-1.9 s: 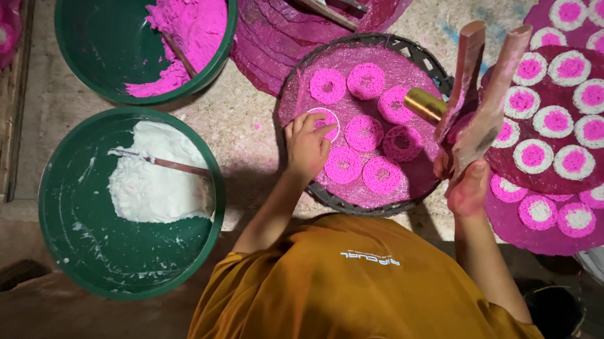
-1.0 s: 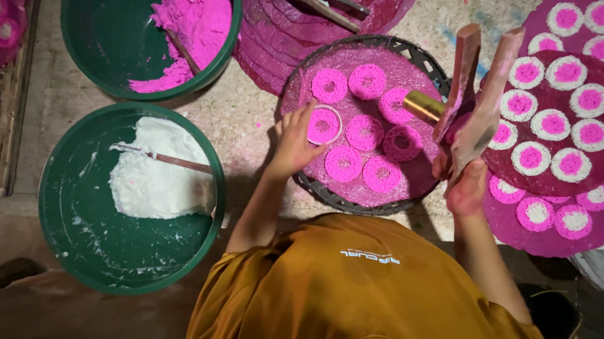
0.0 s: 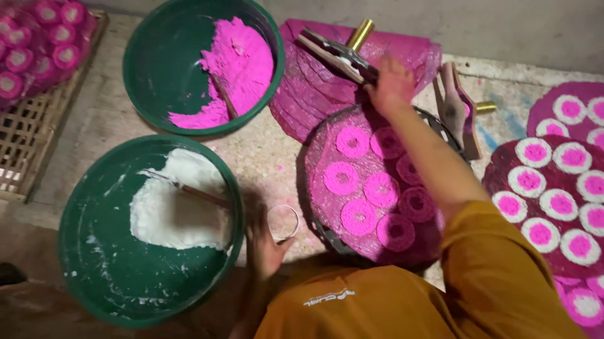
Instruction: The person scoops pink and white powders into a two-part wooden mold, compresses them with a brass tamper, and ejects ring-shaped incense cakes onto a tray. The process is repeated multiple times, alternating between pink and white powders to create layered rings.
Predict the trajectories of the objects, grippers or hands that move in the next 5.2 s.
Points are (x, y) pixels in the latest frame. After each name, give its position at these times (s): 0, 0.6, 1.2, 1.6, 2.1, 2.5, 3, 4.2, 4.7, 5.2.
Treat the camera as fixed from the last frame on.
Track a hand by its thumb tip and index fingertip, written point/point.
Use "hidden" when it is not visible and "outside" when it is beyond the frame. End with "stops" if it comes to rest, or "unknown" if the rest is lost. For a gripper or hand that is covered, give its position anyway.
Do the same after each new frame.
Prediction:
white-stained wooden press with brass nozzle: (342, 57) (330, 109) (336, 160) (335, 154) (358, 127) (347, 131) (219, 306) outside outside outside
wooden spatula coated in white dough: (189, 189) (189, 189) (189, 189) (189, 189) (189, 189) (189, 189) (189, 189) (137, 203) (128, 252) (180, 237)
left hand: (294, 237)/(263, 206) (278, 164)/(278, 129) (301, 114)/(308, 128) (307, 105)/(313, 119) (331, 78)/(334, 93) (327, 71)/(334, 79) (298, 293)/(311, 258) (55, 311)/(32, 306) (55, 311)/(13, 315) (38, 318)/(3, 319)
right hand: (370, 89)/(383, 63) (387, 126)/(382, 134) (372, 167)/(381, 176) (375, 160)/(379, 170) (388, 139)/(395, 148) (379, 136)/(384, 153) (309, 312)/(320, 239) (153, 223)/(145, 205) (128, 263)/(119, 261) (166, 255)/(177, 248)

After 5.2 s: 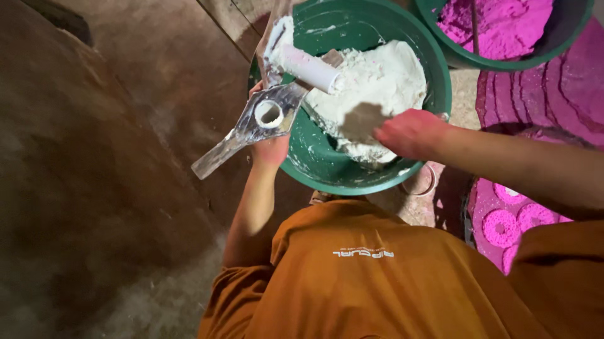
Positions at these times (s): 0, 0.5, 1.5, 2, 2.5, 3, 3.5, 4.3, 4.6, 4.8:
white-stained wooden press with brass nozzle: (270, 99) (283, 89) (368, 116) (368, 105) (329, 79) (351, 64) (325, 22) outside outside outside
wooden spatula coated in white dough: (392, 132) (436, 158) (424, 140) (447, 120) (422, 100) (401, 91) (409, 103) (405, 91) stops
left hand: (294, 106)/(275, 83) (305, 99)/(287, 76) (380, 141)/(387, 98) (382, 110)/(378, 64) (356, 91)/(339, 49) (363, 76)/(359, 42) (348, 75)/(343, 54) (586, 310)/outside (589, 282)/outside (556, 243)/(590, 196)
right hand: (386, 139)/(393, 140) (465, 161)/(445, 153) (438, 153)/(434, 145) (489, 157)/(479, 135) (462, 131)/(458, 111) (426, 120)/(422, 91) (430, 124)/(428, 89) outside outside outside/(590, 292)

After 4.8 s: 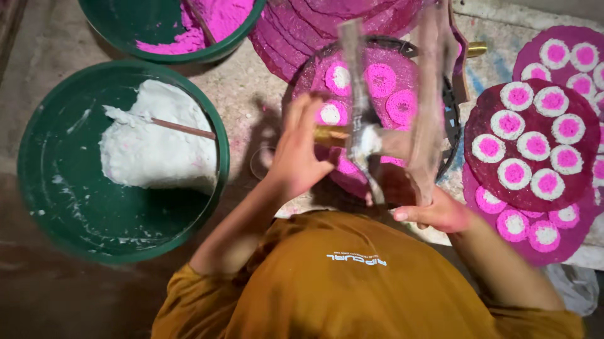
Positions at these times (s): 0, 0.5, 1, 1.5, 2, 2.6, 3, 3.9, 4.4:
white-stained wooden press with brass nozzle: (392, 141) (458, 102) (366, 131) (361, 101) (354, 109) (378, 133) (380, 128) (409, 121) (380, 95)
round pink mesh sheet with dough rings: (363, 118) (362, 121) (365, 105) stops
round black woven tray: (371, 121) (365, 118) (366, 107) stops
left hand: (332, 155)/(312, 107) (291, 134)/(282, 104) (293, 69)/(327, 35) (282, 44)/(300, 39) (284, 48)/(301, 42) (309, 73)/(325, 73) (316, 58)/(334, 58) (355, 50)/(368, 53) (322, 30)/(334, 37)
right hand: (399, 217)/(380, 169) (446, 172)/(432, 131) (415, 144)/(382, 170) (394, 118)/(382, 144) (386, 126)/(370, 140) (408, 152)/(400, 177) (415, 142)/(396, 149) (440, 135)/(425, 153) (410, 107)/(414, 132)

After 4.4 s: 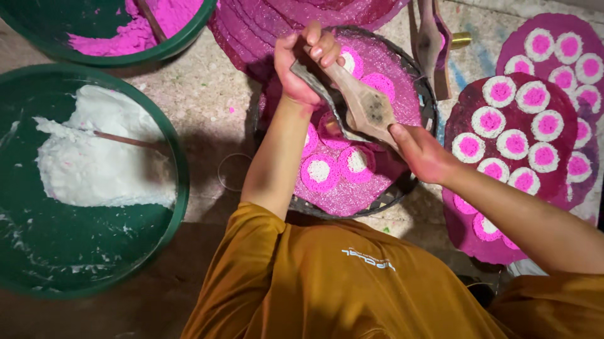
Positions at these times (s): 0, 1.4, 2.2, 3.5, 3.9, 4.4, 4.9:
white-stained wooden press with brass nozzle: (363, 109) (422, 100) (388, 60) (347, 2) stops
round pink mesh sheet with dough rings: (342, 124) (342, 124) (342, 124) (332, 125) (349, 141) (482, 204) (519, 215)
left hand: (296, 40)/(310, 49) (372, 24)/(382, 32) outside (262, 106)/(256, 102) (270, 103)/(267, 98) (410, 111)/(409, 107) (494, 135)/(492, 131)
right hand: (397, 125)/(400, 148) (460, 116)/(441, 135) (424, 74)/(414, 90) (393, 120)/(399, 119) (403, 119)/(407, 118) (539, 186)/(533, 185) (559, 251)/(557, 250)

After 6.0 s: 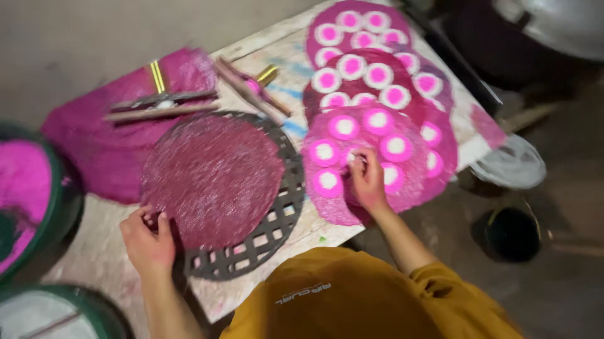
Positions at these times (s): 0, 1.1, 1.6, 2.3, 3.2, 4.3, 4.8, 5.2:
white plastic ring: hidden (169, 250) (201, 231) stops
pink-stained wooden press with brass nozzle: (252, 87) (264, 76) (327, 134) (311, 166) outside outside outside outside
wooden spatula coated in pink dough: (9, 232) (9, 232) (9, 232) (9, 232) (9, 232) hidden hidden (9, 194)
round pink mesh sheet with dough rings: (363, 162) (320, 178) (320, 178) (320, 178) (320, 178) (320, 178) hidden hidden
round dark red mesh sheet: (212, 181) (212, 181) (220, 182) (225, 180) (218, 193) stops
left hand: (165, 215)/(152, 208) (149, 267)/(142, 264) (250, 242)/(242, 220) (242, 243)/(239, 231) outside outside outside outside
right hand: (353, 160)/(353, 153) (280, 113)/(285, 104) (324, 178)/(329, 164) (307, 203)/(313, 190) (222, 324)/(202, 289) unknown

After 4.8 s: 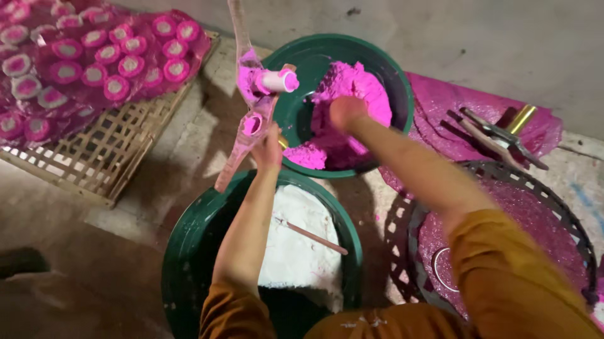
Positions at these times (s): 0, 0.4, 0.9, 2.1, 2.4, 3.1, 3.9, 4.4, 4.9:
pink-stained wooden press with brass nozzle: (255, 105) (255, 108) (251, 101) (248, 96) (226, 108) (304, 133) (292, 134) (280, 113) (283, 84)
wooden spatula coated in pink dough: hidden (371, 116) (328, 143) (332, 145) (366, 123) (372, 123) (385, 131) (381, 119) (350, 129)
left hand: (274, 125)/(274, 122) (272, 123)/(273, 125) (270, 119)/(275, 125) (267, 117)/(269, 120) (248, 122)/(238, 118) (320, 136)/(315, 120) (292, 129)/(301, 118) (298, 123)/(290, 109) (300, 94)/(284, 69)
right hand: (339, 113)/(340, 114) (341, 119)/(343, 122) (326, 164)/(309, 149) (331, 161)/(315, 146) (382, 131)/(355, 124) (372, 132)/(352, 128) (413, 131)/(389, 127) (392, 134)/(381, 122) (361, 138)/(351, 119)

